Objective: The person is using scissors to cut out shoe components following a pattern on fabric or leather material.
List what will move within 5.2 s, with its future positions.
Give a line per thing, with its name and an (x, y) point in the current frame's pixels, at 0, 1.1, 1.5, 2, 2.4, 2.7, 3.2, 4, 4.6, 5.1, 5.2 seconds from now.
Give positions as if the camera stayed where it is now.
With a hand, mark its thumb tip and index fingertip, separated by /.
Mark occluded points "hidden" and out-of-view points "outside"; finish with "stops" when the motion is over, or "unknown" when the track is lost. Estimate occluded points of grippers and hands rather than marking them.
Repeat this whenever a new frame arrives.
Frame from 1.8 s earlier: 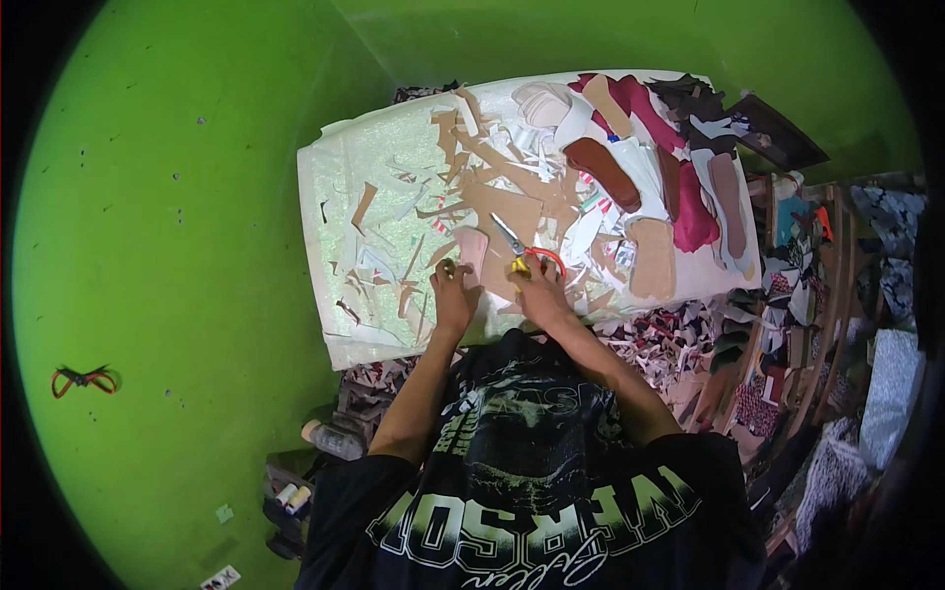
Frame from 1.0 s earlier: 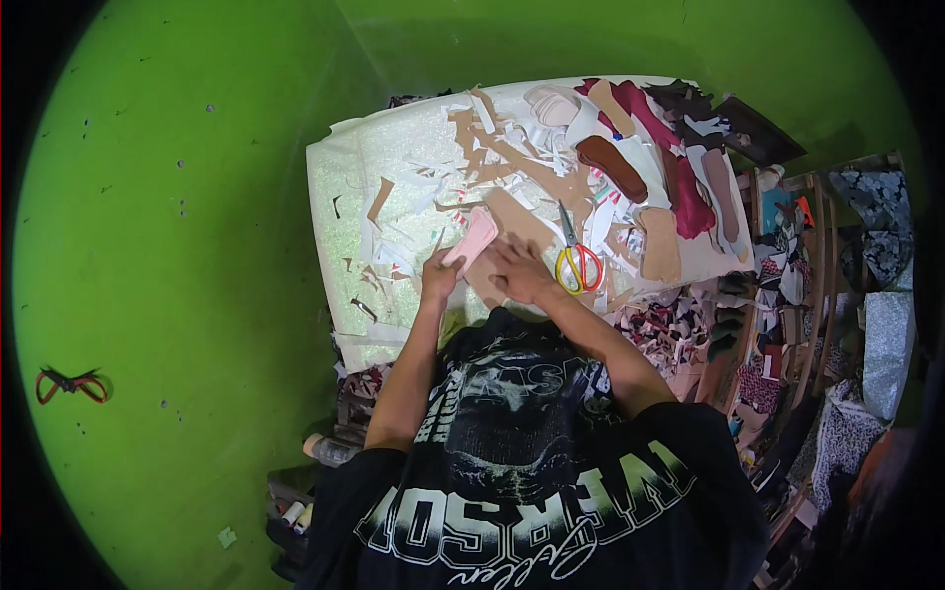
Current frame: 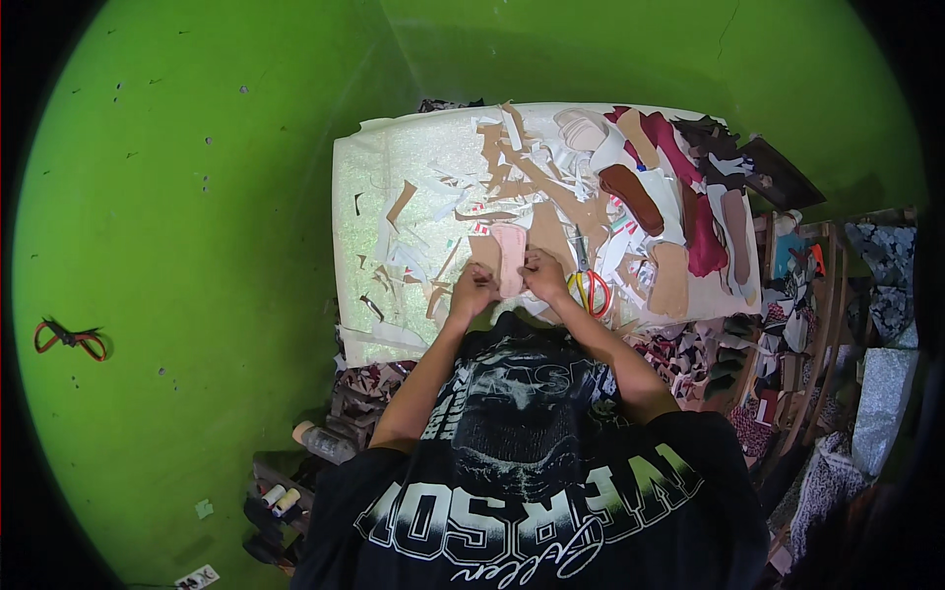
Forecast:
pink shoe pattern piece: (509, 258) (518, 258) (521, 254) (518, 262) (518, 260) (516, 278) (510, 280) (529, 269) (527, 261) (519, 265) (517, 265)
brown cardboard sheet: (520, 254) (517, 268) (520, 263) (522, 273) (522, 273) (525, 275) (519, 277) (504, 274) stops
left hand: (496, 284)/(487, 275) (481, 279)/(478, 273) (493, 272)/(488, 254) (496, 272)/(494, 259) (498, 272)/(494, 265) (501, 282)/(502, 266) (484, 278)/(490, 259) (518, 301)/(520, 268) (512, 299)/(514, 268) (505, 303)/(507, 273) (504, 302)/(504, 273)
right hand: (519, 268)/(524, 255) (517, 271)/(517, 270) (514, 272)/(516, 273) (531, 265)/(540, 265) (540, 260)/(549, 242) (526, 255)/(534, 226) (528, 265)/(530, 255) (538, 245)/(541, 236) (542, 250)/(547, 246) (533, 254)/(545, 251) (532, 255)/(544, 251)

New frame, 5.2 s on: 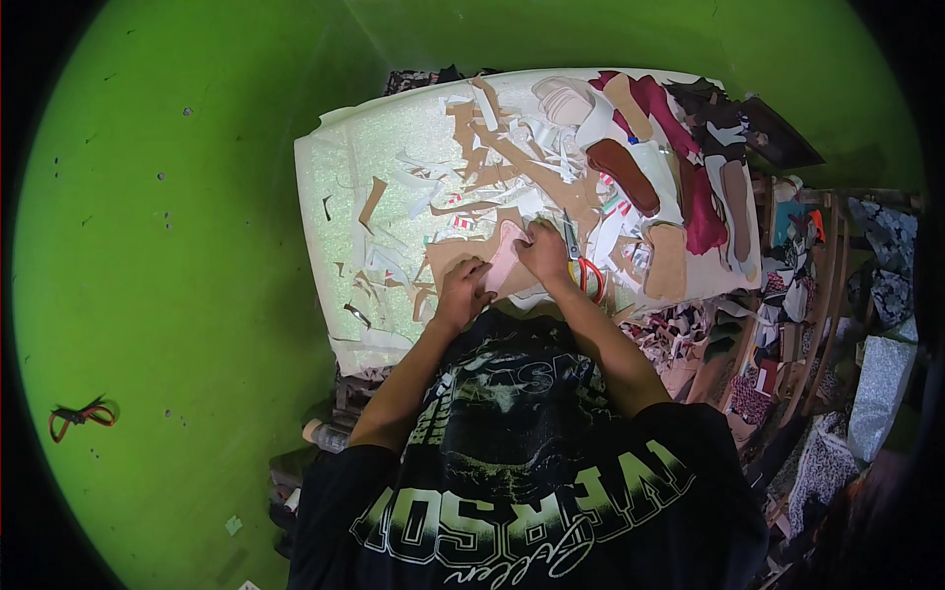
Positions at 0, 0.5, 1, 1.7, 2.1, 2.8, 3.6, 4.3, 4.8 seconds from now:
pink shoe pattern piece: (503, 255) (498, 259) (483, 256) (475, 253) (475, 255) (473, 254) (482, 279) (479, 255) (482, 251)
left hand: (492, 296)/(490, 266) (484, 296)/(479, 270) (456, 273)/(453, 250) (450, 272)/(445, 253) (452, 275)/(446, 256) (451, 267)/(447, 244) (455, 305)/(458, 284) (453, 279)/(451, 260) (458, 276)/(455, 258)
right hand: (518, 243)/(531, 237) (520, 247)/(515, 219) (517, 256)/(510, 233) (510, 261)/(498, 239) (510, 260)/(496, 240) (511, 258)/(497, 236) (519, 299)/(509, 276) (517, 269)/(506, 251) (522, 263)/(513, 243)

